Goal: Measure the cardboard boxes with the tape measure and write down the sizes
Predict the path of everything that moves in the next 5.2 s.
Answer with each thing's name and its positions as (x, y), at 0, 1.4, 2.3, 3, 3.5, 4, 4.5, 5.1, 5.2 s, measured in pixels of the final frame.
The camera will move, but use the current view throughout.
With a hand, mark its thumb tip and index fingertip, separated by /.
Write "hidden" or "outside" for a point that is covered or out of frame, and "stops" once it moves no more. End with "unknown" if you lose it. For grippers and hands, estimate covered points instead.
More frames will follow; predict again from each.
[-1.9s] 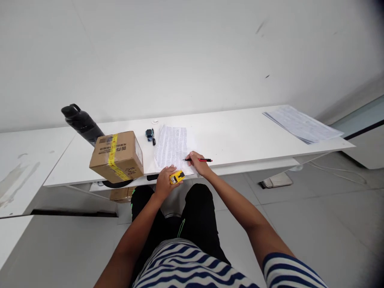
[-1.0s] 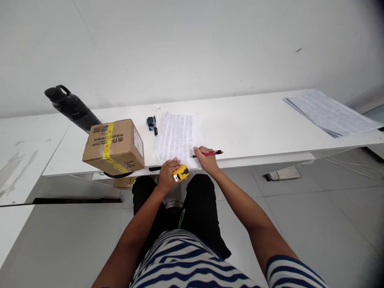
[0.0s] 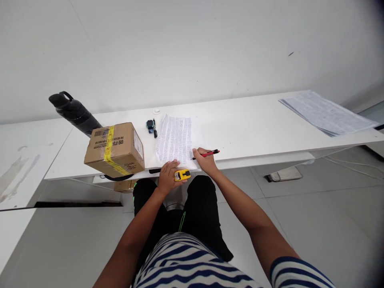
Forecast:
yellow tape measure: (182, 175) (181, 174) (139, 185) (178, 128) (144, 138) (139, 138) (106, 176) stops
red pen: (206, 154) (207, 151) (185, 150) stops
left hand: (187, 182)/(180, 170) (186, 180)/(180, 169) (129, 195)/(129, 169) (38, 168)/(50, 172) (74, 152)/(72, 151) (80, 154)/(85, 160) (109, 120)/(105, 127) (102, 124)/(103, 132) (96, 123)/(97, 131)
right hand: (194, 149)/(203, 159) (196, 144)/(196, 153) (136, 193)/(137, 170) (176, 130)/(185, 114) (143, 145)/(149, 127) (135, 147)/(144, 126) (90, 190)/(83, 172) (88, 189)/(82, 177) (92, 190)/(85, 179)

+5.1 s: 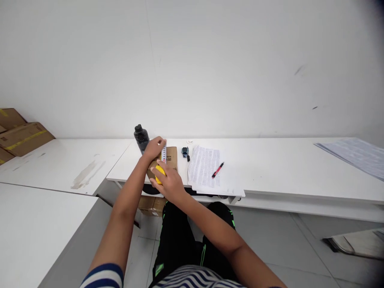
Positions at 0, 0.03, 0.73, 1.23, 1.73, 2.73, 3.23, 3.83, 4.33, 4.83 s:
small cardboard box with yellow tape: (165, 163) (165, 163) (145, 165) (169, 175) (175, 179) (174, 174) (174, 176) (174, 179) (166, 168) (166, 162)
yellow tape measure: (160, 174) (161, 173) (202, 175) (185, 156) (161, 157) (201, 171) (186, 165) (163, 158) (181, 155) (194, 163)
left hand: (165, 142)/(163, 147) (163, 141)/(162, 146) (130, 166)/(133, 167) (154, 164)/(154, 161) (154, 166)/(156, 161) (154, 165)/(156, 161) (154, 166)/(156, 162) (153, 166)/(156, 162) (148, 169)/(148, 163) (153, 166)/(158, 163)
right hand: (153, 180)/(151, 171) (155, 181)/(153, 173) (204, 174)/(210, 170) (182, 159)/(186, 149) (159, 161)/(153, 152) (199, 176)/(193, 162) (182, 171)/(179, 154) (163, 164)/(161, 151) (182, 160)/(182, 147) (193, 165)/(198, 159)

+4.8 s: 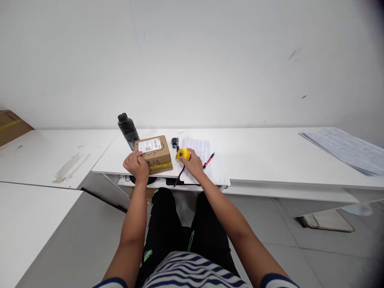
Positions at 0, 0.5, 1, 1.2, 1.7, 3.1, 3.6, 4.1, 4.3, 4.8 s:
small cardboard box with yellow tape: (154, 154) (152, 147) stops
yellow tape measure: (184, 154) (175, 155) (175, 155) (175, 155) (175, 155) (175, 155) (175, 155) (175, 155) (175, 155) (177, 152)
red pen: (208, 161) (208, 161) (210, 151) (231, 163) (227, 163) (229, 163) (229, 163) (228, 163) (230, 162) (224, 163)
left hand: (138, 159)/(144, 156) (154, 152)/(151, 147) (212, 181)/(208, 165) (212, 175)/(208, 163) (211, 174)/(208, 162) (209, 173)/(209, 163) (209, 172)/(208, 163) (209, 173)/(208, 162) (209, 173)/(208, 162) (190, 160)/(183, 150)
right hand: (181, 157)/(186, 151) (191, 157)/(191, 152) (215, 155)/(213, 153) (218, 156)/(216, 161) (214, 161)/(217, 169) (215, 161)/(222, 169) (216, 161)/(222, 168) (216, 162)/(223, 168) (217, 159)/(219, 167) (220, 158)/(221, 154)

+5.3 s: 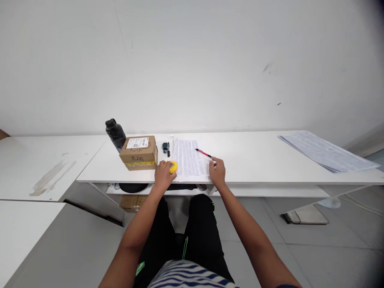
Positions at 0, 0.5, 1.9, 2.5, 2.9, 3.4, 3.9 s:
yellow tape measure: (172, 167) (180, 177) (161, 143) (157, 158) (148, 164) (154, 161) (175, 177)
left hand: (174, 172)/(171, 164) (168, 187)/(164, 174) (126, 153)/(127, 152) (119, 140)/(123, 144) (140, 140)/(140, 143) (145, 141)/(146, 144) (147, 164)/(141, 149)
right hand: (212, 162)/(210, 158) (178, 182)/(181, 166) (161, 147)/(160, 135) (155, 163)/(157, 152) (145, 167)/(146, 154) (151, 168)/(158, 153) (172, 178)/(180, 172)

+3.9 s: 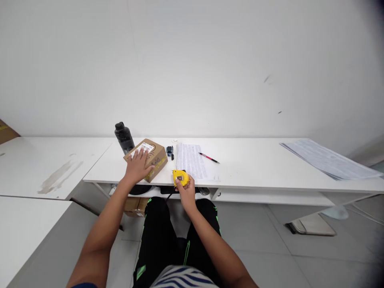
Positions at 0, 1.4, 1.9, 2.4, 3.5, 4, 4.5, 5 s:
small cardboard box with yellow tape: (148, 158) (138, 162) stops
yellow tape measure: (181, 178) (133, 152) (157, 148) (157, 148) (199, 180) (197, 175) stops
red pen: (209, 158) (209, 158) (209, 158) (209, 158) (210, 154) (218, 154) (222, 168) (219, 169)
left hand: (154, 165)/(148, 150) (109, 151)/(108, 160) (118, 161)/(118, 160) unknown
right hand: (177, 178)/(184, 174) (138, 157)/(131, 143) (160, 152)/(153, 141) (158, 153)/(155, 142) (217, 159)/(216, 157) (215, 156)/(214, 155) (209, 165)/(214, 173) (207, 168)/(215, 174)

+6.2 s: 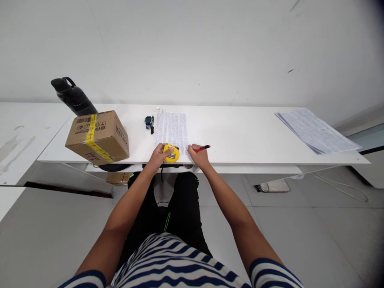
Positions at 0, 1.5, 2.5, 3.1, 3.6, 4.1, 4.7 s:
yellow tape measure: (171, 154) (170, 158) (171, 158) (171, 157) (170, 157) (135, 173) (130, 126)
red pen: (200, 149) (189, 140) (184, 140) stops
left hand: (173, 148)/(169, 149) (174, 156)/(168, 153) (174, 155)/(169, 153) (175, 154)/(170, 152) (175, 156)/(168, 154) (122, 176)/(127, 165) (46, 142)/(51, 152)
right hand: (189, 147)/(198, 153) (196, 142)/(199, 133) (197, 145)/(190, 146) (217, 145)/(198, 146) (209, 154)/(201, 159) (138, 180)/(142, 163) (134, 131)/(131, 113)

